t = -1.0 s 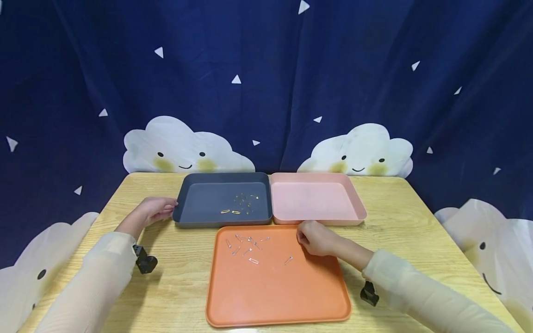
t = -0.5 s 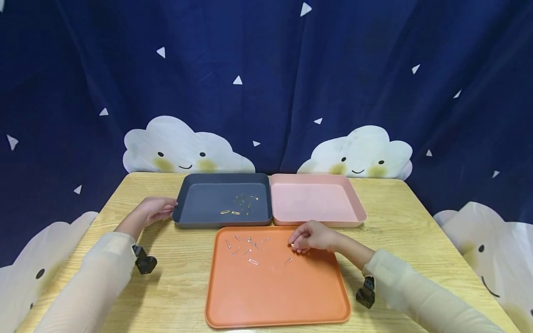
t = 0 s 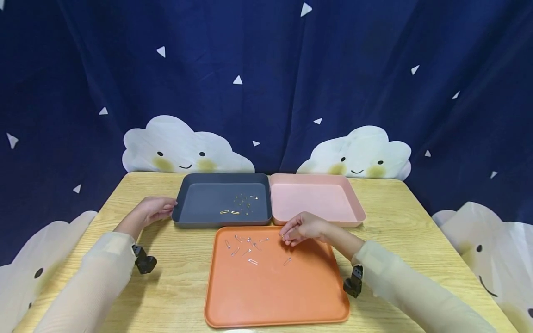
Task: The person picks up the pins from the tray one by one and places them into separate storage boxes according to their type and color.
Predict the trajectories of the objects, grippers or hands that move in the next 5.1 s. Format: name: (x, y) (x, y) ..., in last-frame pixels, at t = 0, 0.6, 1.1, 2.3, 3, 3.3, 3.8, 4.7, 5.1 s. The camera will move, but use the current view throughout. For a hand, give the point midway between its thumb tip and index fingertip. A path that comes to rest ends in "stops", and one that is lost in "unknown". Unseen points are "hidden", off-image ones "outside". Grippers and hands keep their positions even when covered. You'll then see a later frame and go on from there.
small gold safety pin: (281, 238) (263, 219) (245, 201) (228, 192) (230, 196) stops
left hand: (179, 202) (179, 202) (179, 201) (179, 201) (181, 202) (180, 202) (177, 202) (190, 210) (204, 210)
right hand: (285, 237) (266, 218) (249, 202) (231, 193) (253, 197) (275, 203) (310, 206) (360, 193) (365, 193)

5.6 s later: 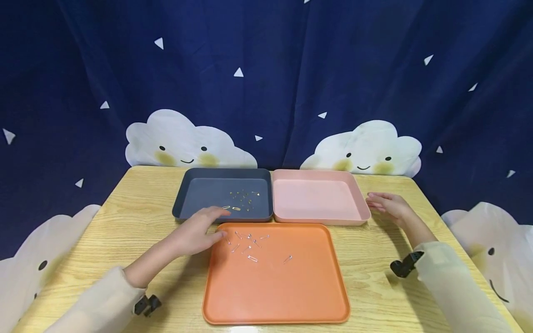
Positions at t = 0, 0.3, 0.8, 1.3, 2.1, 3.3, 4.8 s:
silver safety pin: (252, 258) (252, 258) (252, 258) hidden hidden (267, 267) (289, 207)
left hand: (231, 223) (243, 234) (256, 245) (258, 250) (258, 261) (267, 265) (292, 203)

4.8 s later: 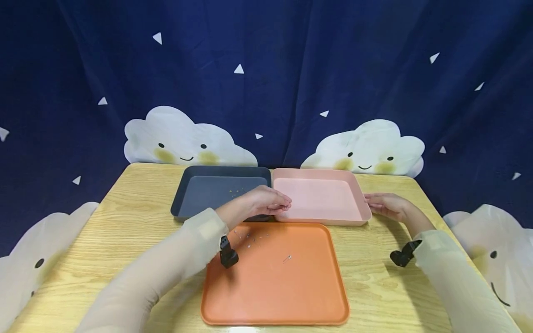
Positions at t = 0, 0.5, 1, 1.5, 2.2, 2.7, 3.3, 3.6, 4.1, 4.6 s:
silver safety pin: (289, 207) (291, 196) (298, 195) (299, 199) (299, 204) stops
silver safety pin: (287, 259) (287, 259) (287, 259) (287, 259) (287, 259) (287, 259) (288, 259) (288, 259) (289, 244) (288, 236)
left hand: (292, 203) (295, 192) (298, 191) (303, 190) (295, 231) (291, 263) (286, 262) (287, 259) (291, 245) (290, 238)

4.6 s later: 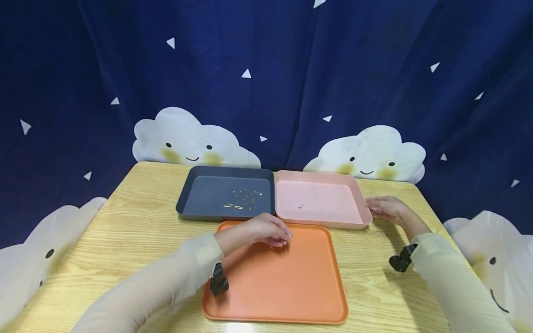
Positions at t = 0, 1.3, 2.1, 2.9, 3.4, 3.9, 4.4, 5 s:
silver safety pin: (290, 236) (295, 196) (295, 194) (298, 195) stops
left hand: (292, 238) (297, 196) (295, 191) (308, 197) (297, 220) (266, 240) (264, 244) (278, 248)

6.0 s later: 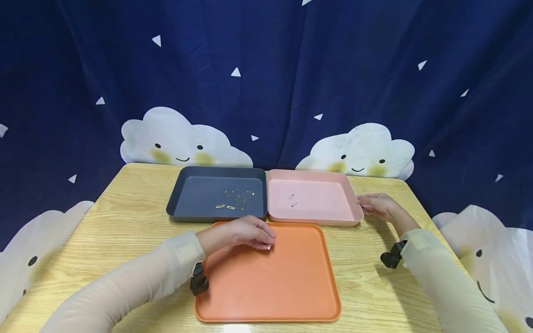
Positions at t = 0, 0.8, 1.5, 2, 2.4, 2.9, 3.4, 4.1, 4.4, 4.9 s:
silver safety pin: (270, 247) (277, 220) (287, 185) (287, 185) (286, 187) stops
left hand: (276, 241) (283, 217) (292, 183) (289, 183) (286, 181) (286, 190) (279, 214) (268, 238) (264, 239) (261, 236)

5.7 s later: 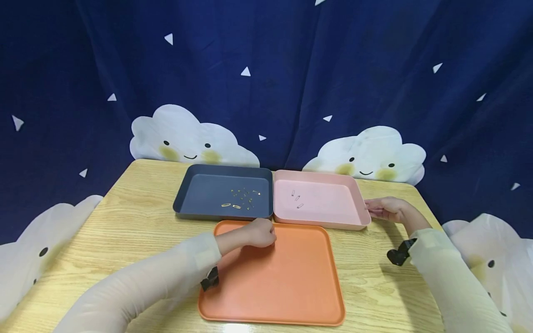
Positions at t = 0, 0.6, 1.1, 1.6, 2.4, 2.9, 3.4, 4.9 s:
silver safety pin: hidden (282, 250) (290, 227) (288, 206) (283, 186) hidden hidden (285, 187)
left hand: (272, 240) (287, 244) (291, 228) (293, 202) (282, 181) (284, 181) (286, 200) (246, 248)

